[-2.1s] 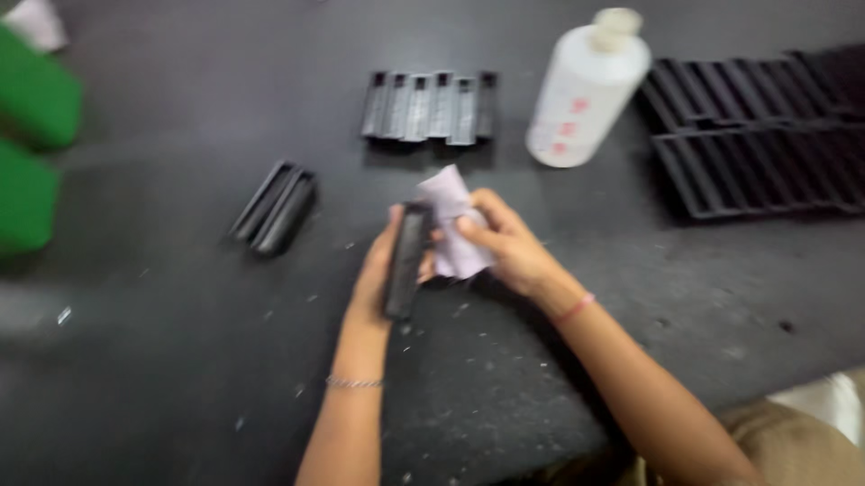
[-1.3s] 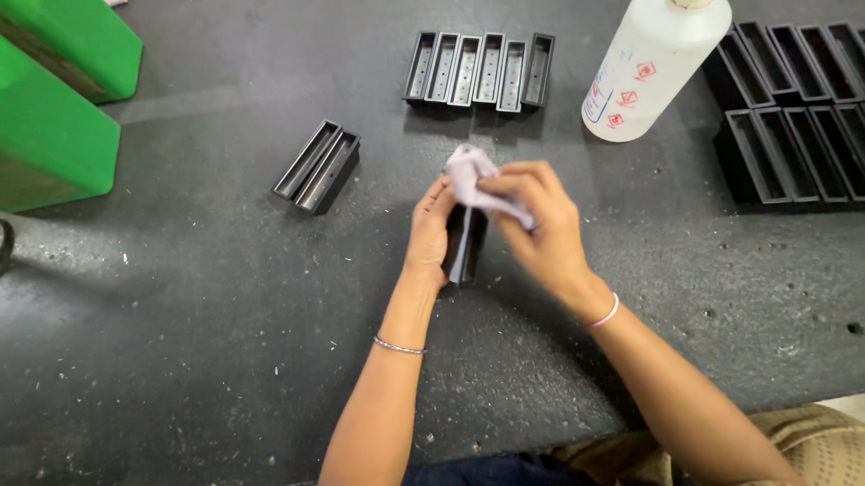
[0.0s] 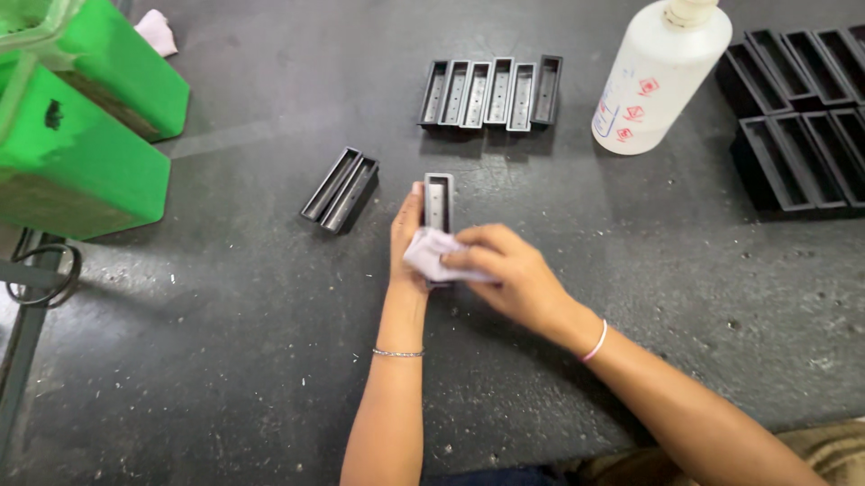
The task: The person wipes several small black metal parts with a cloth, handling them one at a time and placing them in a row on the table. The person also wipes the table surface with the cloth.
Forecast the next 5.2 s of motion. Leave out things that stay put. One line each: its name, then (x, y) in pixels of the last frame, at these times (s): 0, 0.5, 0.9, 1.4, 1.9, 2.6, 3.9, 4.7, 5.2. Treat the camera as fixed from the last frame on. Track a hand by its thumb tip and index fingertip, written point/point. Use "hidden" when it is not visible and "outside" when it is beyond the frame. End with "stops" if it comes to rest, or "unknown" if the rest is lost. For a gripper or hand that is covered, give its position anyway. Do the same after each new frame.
black rectangular hollow part: (438, 219) (444, 214) (409, 212) (441, 213) (490, 252) (449, 227) (465, 238) (440, 213) (410, 215)
pale lilac cloth: (441, 257) (451, 256) (443, 304) (435, 266) (516, 198) (536, 187) (509, 190) (446, 259) (462, 287)
left hand: (411, 194)/(430, 186) (418, 188)/(441, 192) (373, 182)/(403, 187) (413, 183)/(431, 187) (472, 202)/(485, 202) (417, 188)/(444, 195) (449, 192)/(473, 168) (416, 188)/(440, 161) (380, 179)/(402, 148)
right hand: (465, 280)/(450, 259) (482, 274)/(463, 254) (472, 317)/(452, 303) (458, 286)/(443, 268) (518, 215)/(526, 196) (533, 199)/(542, 181) (512, 206)/(518, 177) (472, 281)/(450, 260) (490, 296)/(461, 282)

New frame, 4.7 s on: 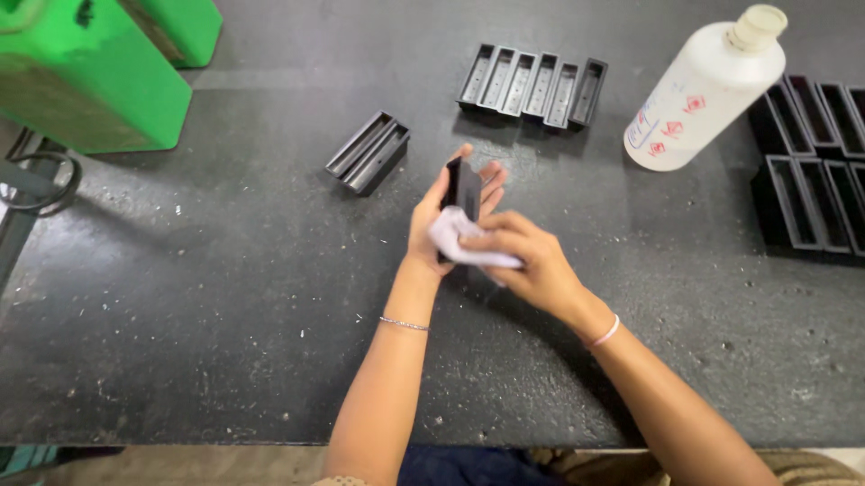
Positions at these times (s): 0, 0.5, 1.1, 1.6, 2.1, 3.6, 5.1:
black rectangular hollow part: (461, 197) (433, 193) (449, 200) (466, 201) (475, 203) (462, 181) (465, 204)
pale lilac cloth: (464, 240) (475, 271) (542, 188) (544, 192) (550, 190) (473, 197) (555, 208)
left hand: (443, 168)/(470, 146) (411, 152)/(437, 125) (430, 160)/(446, 136) (438, 164)/(453, 139) (468, 179)/(464, 151) (418, 162)/(473, 148) (433, 158)/(453, 152)
right hand: (485, 267)/(468, 242) (500, 285)/(475, 266) (539, 200)/(542, 175) (544, 196)/(546, 173) (550, 193)/(553, 172) (477, 226)/(471, 200) (553, 210)/(557, 191)

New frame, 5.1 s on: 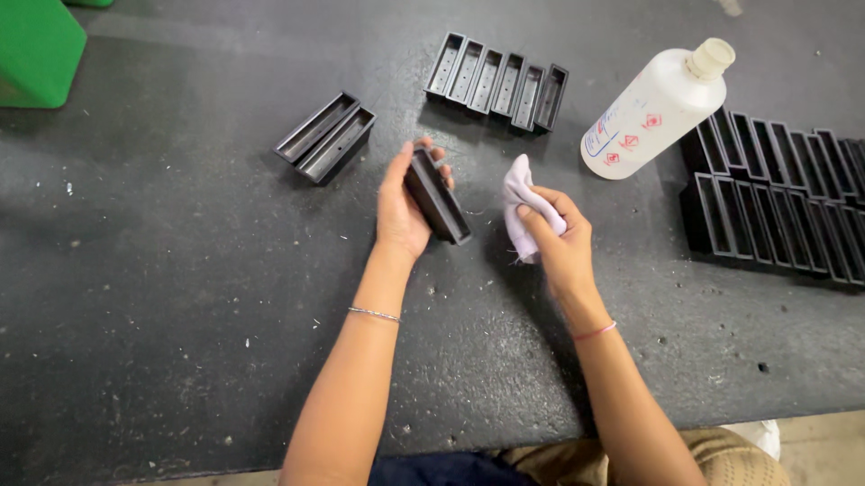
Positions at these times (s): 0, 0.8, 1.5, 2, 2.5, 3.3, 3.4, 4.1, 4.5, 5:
black rectangular hollow part: (437, 197) (429, 205) (423, 202) (422, 212) (454, 239) (458, 235) (438, 214) (442, 211) (499, 176) (565, 163)
pale lilac cloth: (524, 207) (533, 199) (542, 194) (540, 195) (528, 195) (481, 187) (452, 171) (442, 161) (408, 155) (411, 157)
left hand: (406, 147)/(426, 142) (391, 150)/(425, 144) (374, 143)/(420, 144) (380, 144)/(423, 154) (436, 161)/(472, 190) (434, 163)/(469, 157) (397, 148)/(432, 138) (394, 149)/(423, 132) (371, 147)/(389, 130) (370, 144)/(393, 131)
right hand: (523, 209)/(526, 190) (530, 212)/(538, 189) (537, 205)/(548, 184) (537, 205)/(545, 183) (533, 204)/(537, 178) (505, 223)/(519, 185) (505, 221)/(514, 190) (463, 264)/(459, 247) (493, 231)/(500, 218) (549, 195)/(557, 189)

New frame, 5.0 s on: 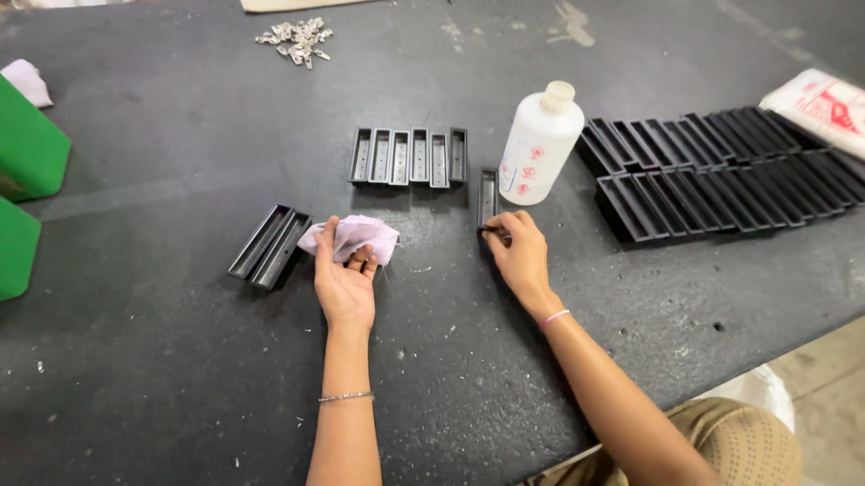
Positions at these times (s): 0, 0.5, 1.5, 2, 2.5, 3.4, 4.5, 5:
black rectangular hollow part: (488, 203) (481, 152) stops
black rectangular hollow part: (281, 250) (281, 250) (281, 250) (281, 250) (281, 250) (281, 250) (390, 242) (399, 227)
pale lilac cloth: (357, 238) (363, 232) (429, 232) (433, 250) (432, 252) (452, 229) (465, 236) (436, 259)
left hand: (315, 238)/(335, 220) (325, 230)/(347, 213) (423, 233)/(420, 216) (418, 248)/(412, 234) (431, 258)/(420, 246) (315, 243)/(275, 239) (398, 268)/(367, 248) (419, 246)/(415, 238)
right hand: (488, 233)/(493, 225) (484, 201)/(490, 172) (454, 219)/(449, 191) (444, 236)/(437, 219) (459, 240)/(442, 200) (456, 224)/(450, 197) (469, 221)/(460, 213) (443, 232)/(434, 228)

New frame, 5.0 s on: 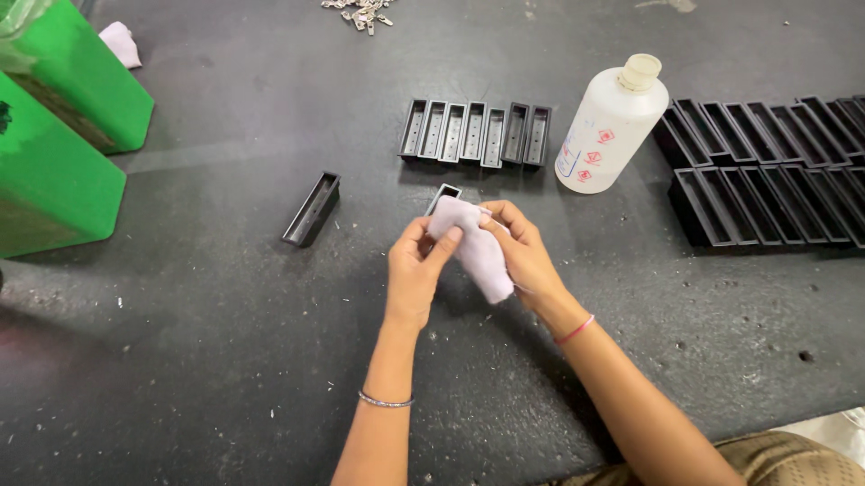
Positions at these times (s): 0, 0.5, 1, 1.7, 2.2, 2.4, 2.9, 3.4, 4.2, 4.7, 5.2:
pale lilac cloth: (473, 247) (456, 249) (464, 256) (512, 216) (474, 207) (461, 216) (424, 267) (441, 268) (618, 55) (637, 59) (650, 113)
white plastic bottle: (610, 127) (610, 127) (610, 127) (610, 127) (610, 127) (610, 127) (610, 127) (610, 127) (601, 131) (623, 137) (625, 177)
left hand: (456, 232)/(454, 223) (445, 228)/(437, 225) (440, 228)/(446, 231) (482, 215)/(470, 191) (463, 206)/(482, 197) (450, 210)/(451, 205) (382, 230)/(408, 211) (408, 224)/(418, 211) (344, 221)/(345, 220) (336, 224)/(337, 223) (325, 228)/(333, 229)
right hand: (484, 220)/(476, 214) (467, 232)/(459, 199) (480, 227)/(465, 196) (509, 213)/(508, 213) (475, 221)/(483, 213) (471, 235)/(460, 203) (441, 280)/(424, 243) (447, 262)/(433, 229) (604, 57)/(613, 48) (609, 64)/(657, 55) (620, 112)/(665, 107)

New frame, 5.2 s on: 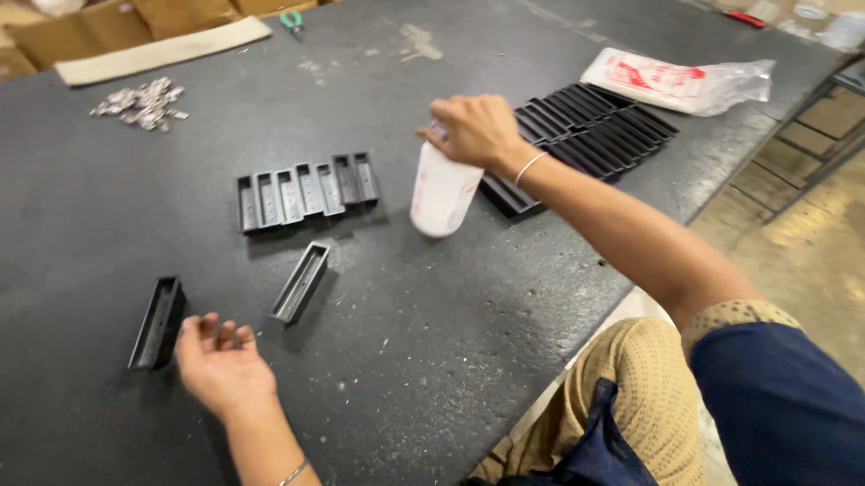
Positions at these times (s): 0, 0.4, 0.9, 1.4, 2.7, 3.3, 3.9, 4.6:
black rectangular hollow part: (300, 282) (300, 282) (300, 282) (300, 282) (319, 294) (324, 310) (354, 310) (316, 309)
pale lilac cloth: (439, 130) (430, 123) (418, 114) (407, 106) (390, 256) (384, 265) (380, 250) (350, 361)
white plastic bottle: (446, 182) (405, 171) (394, 144) (423, 164) (440, 147) stops
left hand: (185, 327)/(195, 325) (156, 332)/(173, 332) (152, 331)/(165, 336) (152, 331)/(162, 327) (277, 283)/(299, 281) (295, 278)/(326, 266) (330, 277)/(342, 272) (283, 283)/(298, 277)
right hand: (419, 135)/(447, 123) (475, 143)/(454, 155) (451, 171)/(434, 183) (392, 95)/(412, 89) (398, 221)/(367, 244) (392, 230)/(366, 250) (383, 254)/(376, 223) (389, 352)/(347, 355)

